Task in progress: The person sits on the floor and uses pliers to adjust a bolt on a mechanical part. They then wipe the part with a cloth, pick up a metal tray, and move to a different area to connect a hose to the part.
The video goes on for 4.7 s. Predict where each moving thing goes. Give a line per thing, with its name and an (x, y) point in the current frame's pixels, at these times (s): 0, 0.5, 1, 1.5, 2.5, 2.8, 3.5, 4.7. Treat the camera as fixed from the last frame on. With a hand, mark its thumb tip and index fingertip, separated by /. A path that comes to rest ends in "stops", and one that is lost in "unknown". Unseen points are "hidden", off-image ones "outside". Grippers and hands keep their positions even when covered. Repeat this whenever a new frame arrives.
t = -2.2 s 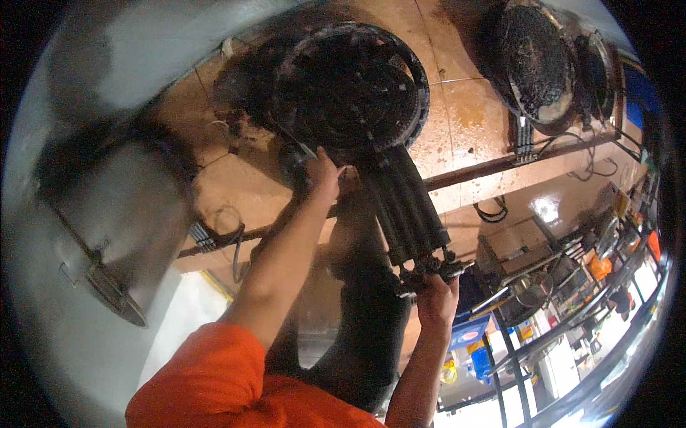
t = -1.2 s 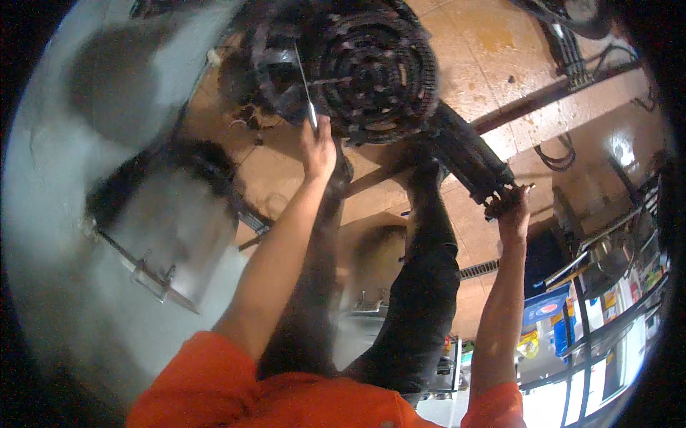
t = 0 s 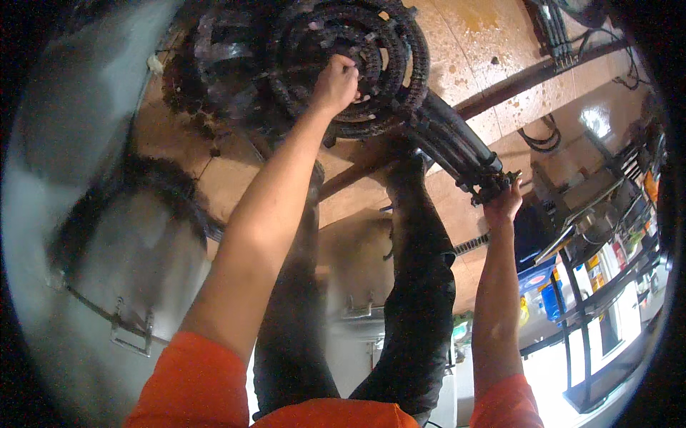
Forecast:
cast-iron ring gas burner: (377, 86) (389, 81) (400, 71) (346, 63) (327, 72) (320, 69) (329, 80) (296, 38)
left hand: (354, 71)/(350, 64) (343, 45)/(353, 62) (354, 25)/(359, 63) (305, 3)/(305, 40) (315, 11)/(304, 39) (316, 7)/(309, 35) (223, 103)/(223, 95) (247, 71)/(243, 77)
right hand: (517, 179)/(502, 171) (517, 179)/(498, 172) (508, 188)/(484, 181) (473, 166)/(451, 157) (423, 176)/(403, 161) (422, 171)/(405, 159) (408, 157)/(397, 150) (377, 124)/(374, 122)

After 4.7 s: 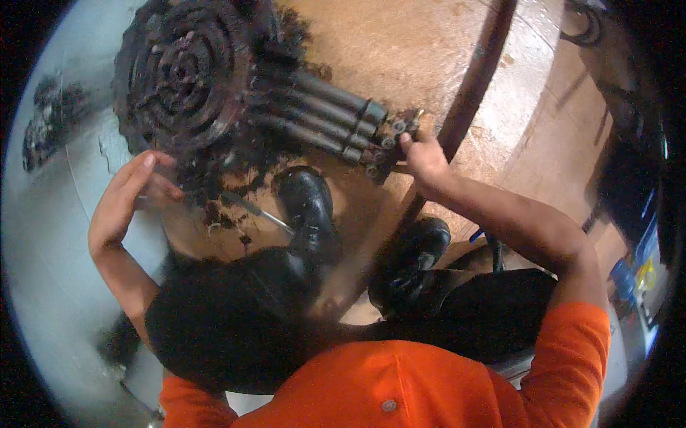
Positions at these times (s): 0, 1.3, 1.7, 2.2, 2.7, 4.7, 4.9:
cast-iron ring gas burner: (230, 88) (220, 79) stops
black rubber gas hose: (495, 251) (495, 251) (484, 253) (487, 248) (478, 234) (589, 230) (574, 179)
left hand: (152, 154)/(172, 161) (290, 142)/(292, 99) (441, 219)/(451, 195) (474, 219)/(478, 224) (469, 218)/(472, 221) (589, 163)/(578, 167) (592, 80)/(567, 69)
right hand: (402, 139)/(399, 139) (555, 262)/(557, 252) (504, 291)/(510, 290) (513, 298)/(509, 289) (506, 256)/(499, 255) (651, 237)/(656, 208) (633, 120)/(640, 106)

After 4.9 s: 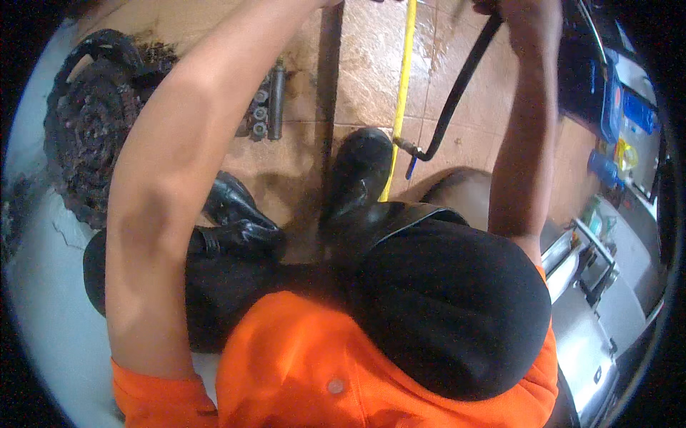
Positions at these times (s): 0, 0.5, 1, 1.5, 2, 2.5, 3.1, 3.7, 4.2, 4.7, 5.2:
black rubber gas hose: (472, 62) outside outside outside outside outside (420, 0) (417, 17) (416, 38) outside (417, 8)
right hand: outside outside (437, 9)/outside (435, 11)/(438, 2) (312, 13)/(303, 8) (276, 114)/(285, 113) (270, 110)/(255, 130) (260, 118)/(256, 134) (259, 110)/(260, 131) (323, 57)/(319, 57) outside

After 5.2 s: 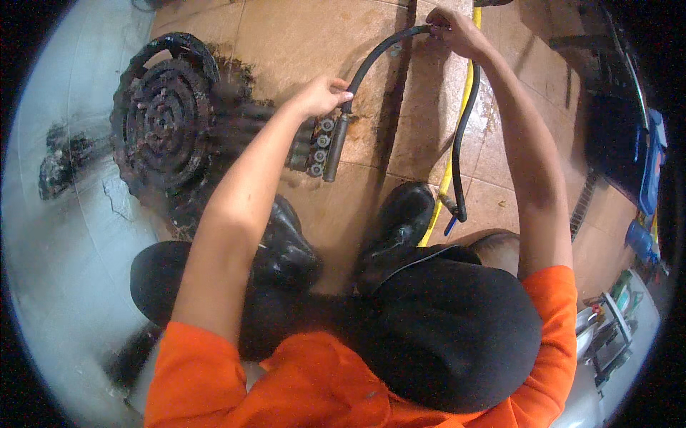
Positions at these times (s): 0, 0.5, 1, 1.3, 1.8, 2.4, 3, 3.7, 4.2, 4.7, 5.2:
steel knife: hidden hidden hidden hidden hidden hidden hidden (234, 240) (259, 187) (361, 33) (366, 116)
black rubber gas hose: (475, 70) (469, 97) (462, 41) (466, 48) (470, 60) (472, 75) (478, 77) (418, 42) (418, 42) (418, 42) (445, 37)
small metal hose clamp: (433, 29) (392, 48) (346, 107) (348, 111) (348, 111) (345, 107) (350, 108) (337, 108) (337, 108) (337, 108) (363, 95)
left hand: (352, 95)/(348, 88) (352, 98)/(347, 94) (322, 91)/(334, 90) (334, 95)/(339, 93) (352, 105)/(345, 93) (351, 106)/(344, 94) (342, 103)/(340, 100) (230, 249)/(228, 251) (209, 240)/(214, 236) (328, 40)/(320, 34) (361, 92)/(360, 98)
right hand: (433, 31)/(430, 24) (383, 45)/(381, 43) (341, 107)/(322, 98) (364, 59)/(357, 47) (356, 109)/(356, 108) (326, 164)/(334, 170) (339, 150)/(348, 154) (426, 136)/(402, 129) (362, 165)/(349, 157) (364, 56)/(357, 52) (429, 107)/(437, 99)

